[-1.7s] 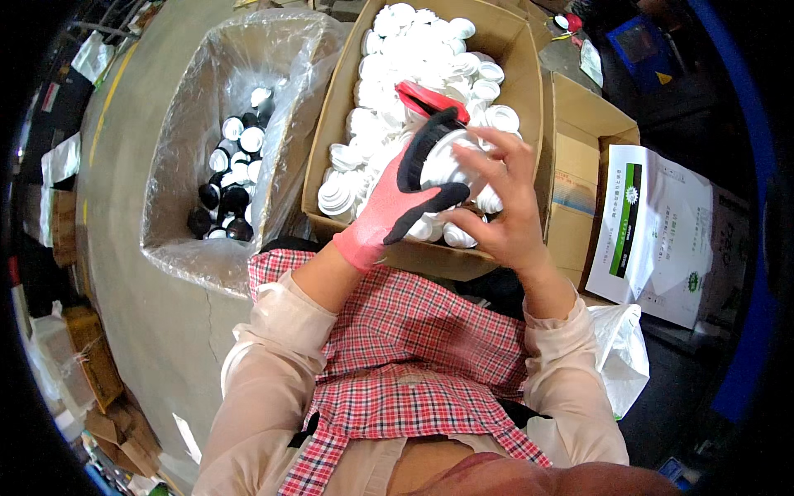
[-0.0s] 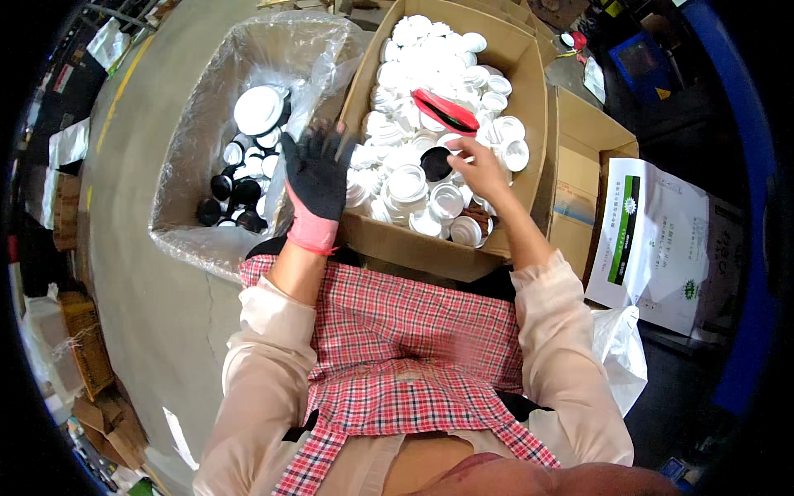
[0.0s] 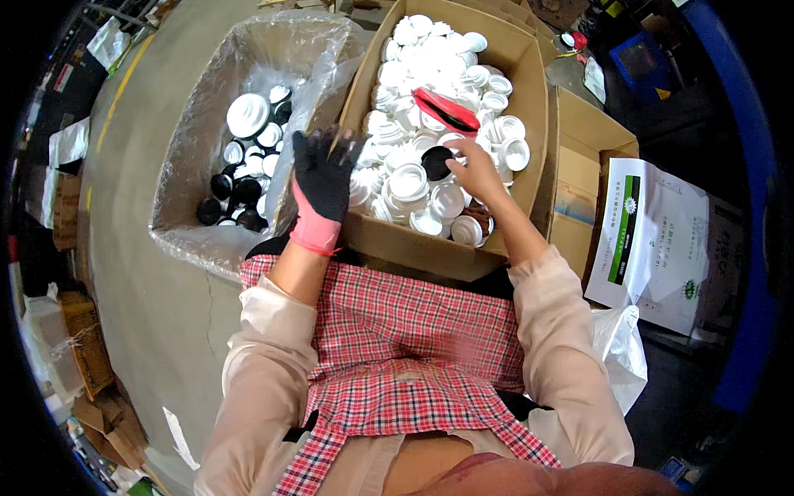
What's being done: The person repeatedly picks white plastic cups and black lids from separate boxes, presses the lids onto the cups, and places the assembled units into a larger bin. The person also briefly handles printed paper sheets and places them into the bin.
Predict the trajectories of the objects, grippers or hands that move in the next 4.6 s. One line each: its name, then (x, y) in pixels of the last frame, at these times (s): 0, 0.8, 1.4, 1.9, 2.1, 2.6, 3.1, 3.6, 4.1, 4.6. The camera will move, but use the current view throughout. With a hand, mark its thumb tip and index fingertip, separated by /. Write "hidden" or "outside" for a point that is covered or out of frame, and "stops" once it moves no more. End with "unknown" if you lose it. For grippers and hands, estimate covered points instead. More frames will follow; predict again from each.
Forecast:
black round lid: (437, 162) (390, 139) (426, 142) (443, 158) (446, 149) (438, 143) (437, 143) (472, 161) (475, 158) (443, 144)
white ribbed plastic cup: hidden hidden (477, 157) (471, 164) (488, 154) (460, 153) (457, 154) (474, 181) (474, 175) (449, 160)
left hand: (297, 142)/(323, 133) (385, 153)/(400, 143) (388, 120)/(432, 121) (453, 170)/(462, 133) (461, 169)/(455, 120) (457, 176)/(448, 114) (449, 169)/(450, 114) (475, 197)/(472, 138) (453, 182)/(449, 147) (441, 160)/(443, 126)
right hand: (450, 161)/(449, 141) (450, 188)/(456, 179) (496, 169)/(501, 146) (465, 201)/(475, 137) (467, 192)/(496, 125) (446, 188)/(475, 131) (440, 187)/(468, 130) (516, 129)/(477, 148) (499, 123)/(481, 137) (436, 192)/(461, 137)

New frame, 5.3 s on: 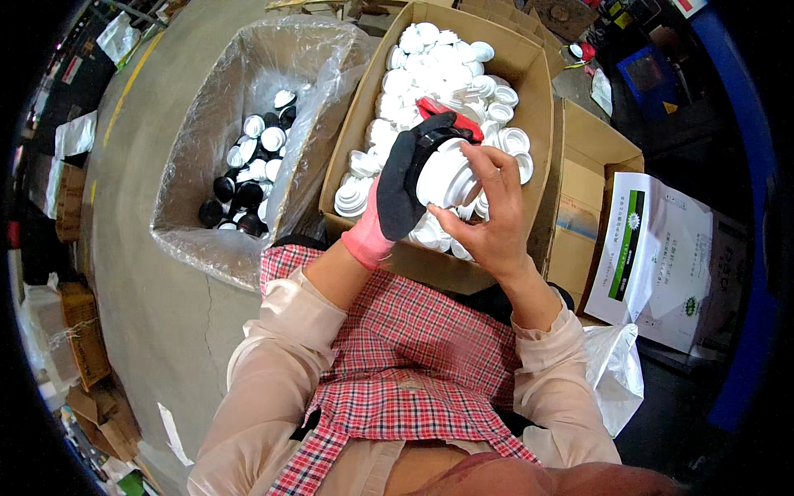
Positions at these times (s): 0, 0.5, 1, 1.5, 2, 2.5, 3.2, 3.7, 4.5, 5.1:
black round lid: (438, 159) (437, 160) (438, 160) (450, 168) (469, 173) (445, 156) (426, 154) (441, 160) (428, 154) (449, 176)
white ribbed plastic cup: (448, 175) (449, 176) (449, 176) (455, 186) (470, 191) (445, 157) (422, 155) (444, 164) (428, 149) (452, 189)
left hand: (446, 174)/(452, 129) (448, 175)/(457, 127) (447, 176)/(457, 125) (466, 209)/(468, 140) (459, 204)/(458, 170) (455, 187)/(443, 134) (437, 165)/(448, 134) (426, 167)/(428, 150) (425, 169)/(428, 146) (459, 218)/(450, 176)
right hand: (442, 209)/(467, 149) (445, 212)/(465, 150) (447, 210)/(465, 151) (496, 171)/(482, 141) (518, 137)/(484, 163) (488, 149)/(486, 127) (503, 142)/(480, 134) (492, 148)/(482, 143) (474, 149)/(467, 130) (481, 136)/(467, 165)

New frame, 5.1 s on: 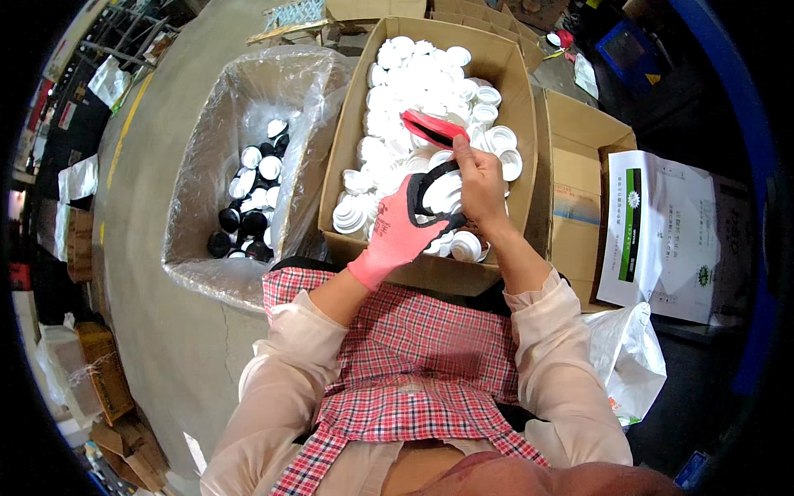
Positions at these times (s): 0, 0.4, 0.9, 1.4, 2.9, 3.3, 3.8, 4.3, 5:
black round lid: (440, 182) (267, 174) (220, 243) stops
white ribbed plastic cup: (444, 195) (266, 172) (221, 242) stops
left hand: (445, 220)/(432, 181) (252, 190)/(276, 181) (380, 173)/(395, 166) (368, 162)/(377, 154) (410, 177)/(407, 154) (411, 182)/(406, 161) (406, 166)/(402, 148) (423, 186)/(418, 165) (415, 227)/(406, 208)
right hand: (456, 138)/(448, 169) (456, 152)/(458, 151) (412, 232)/(398, 203) (429, 199)/(431, 175) (385, 78)/(399, 62) (405, 162)/(376, 152) (414, 84)/(414, 52) (427, 86)/(416, 70) (440, 231)/(410, 189)

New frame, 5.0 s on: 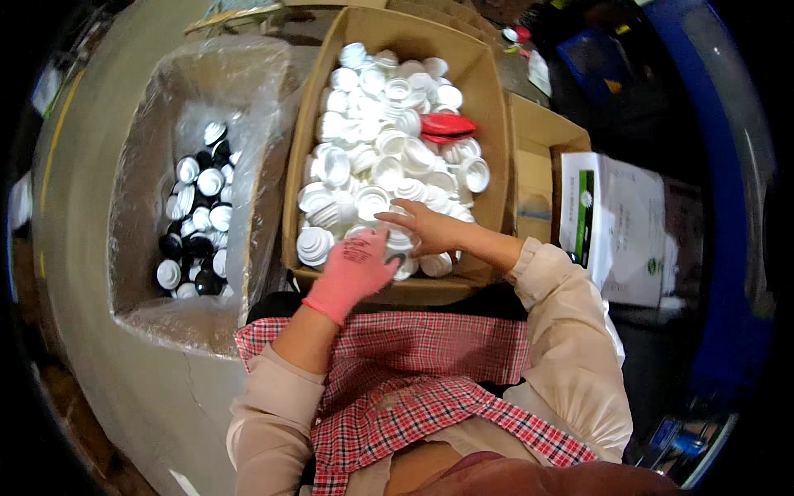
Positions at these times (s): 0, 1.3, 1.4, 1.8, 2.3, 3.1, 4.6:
black round lid: hidden (506, 254) (520, 233) (560, 184) (476, 235) (447, 256) (408, 222)
black round lid: hidden (514, 266) (525, 246) (547, 224) (468, 272) (431, 266) hidden
left hand: (397, 261)/(383, 238) (416, 254)/(414, 233) (417, 257)/(414, 235) (453, 262)/(475, 211) (430, 271)/(446, 234) (403, 268)/(423, 236) (366, 196)/(438, 175)
right hand: (415, 254)/(382, 213) (525, 261)/(524, 262) (539, 247)/(537, 247) (579, 222)/(578, 210) (520, 248)/(517, 234) (538, 247)/(538, 252) (450, 208)/(458, 207)

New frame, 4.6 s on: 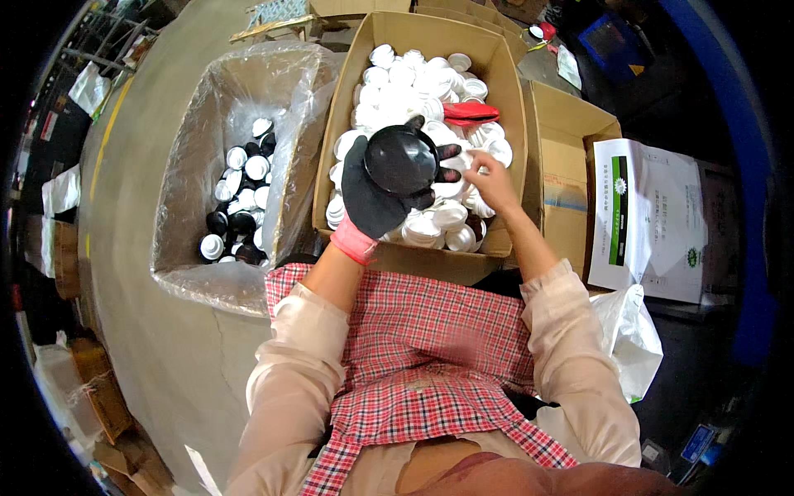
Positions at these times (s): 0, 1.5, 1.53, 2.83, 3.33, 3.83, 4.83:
black round lid: (401, 160) (425, 183) (426, 183) (454, 165) (440, 163) (419, 163) hidden
black round lid: hidden hidden hidden (381, 201) hidden hidden (370, 189)
white ribbed plastic cup: hidden (442, 181) (443, 181) (459, 180) (440, 165) (419, 163) hidden
left hand: (361, 135)/(428, 122) (452, 219)/(442, 150) (452, 219)/(442, 150) (452, 199)/(441, 162) (422, 185)/(420, 156) (396, 160)/(418, 155) (327, 172)/(354, 166)
right hand: (465, 176)/(474, 176) (453, 211)/(440, 167) (452, 212)/(440, 167) (488, 153)/(462, 144) (484, 131)/(455, 138) (444, 177)/(443, 143) (376, 209)/(378, 162)

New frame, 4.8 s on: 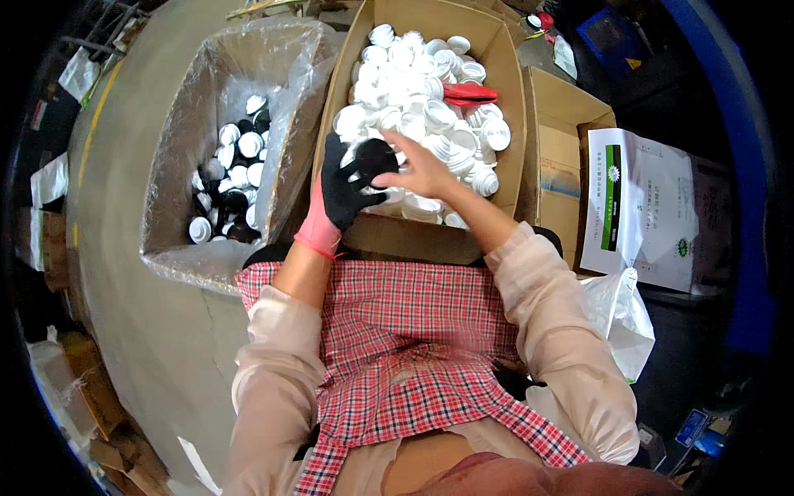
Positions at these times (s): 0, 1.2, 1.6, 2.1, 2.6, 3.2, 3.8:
black round lid: (376, 161) (434, 142) (431, 145) (428, 145) (426, 143) (459, 148) (426, 140)
white ribbed plastic cup: hidden (482, 151) (490, 143) (446, 150) (443, 150) (461, 160) (424, 139)
left hand: (333, 142)/(360, 138) (392, 113)/(442, 113) (386, 116)/(433, 113) (444, 166)/(438, 115) (454, 167)/(437, 115) (442, 172)/(437, 149) (396, 132)/(419, 127)
right hand: (379, 183)/(383, 136) (487, 183)/(478, 125) (478, 177)/(500, 116) (447, 183)/(455, 123) (442, 186)/(449, 127) (496, 109)/(462, 129) (453, 164)/(449, 123)

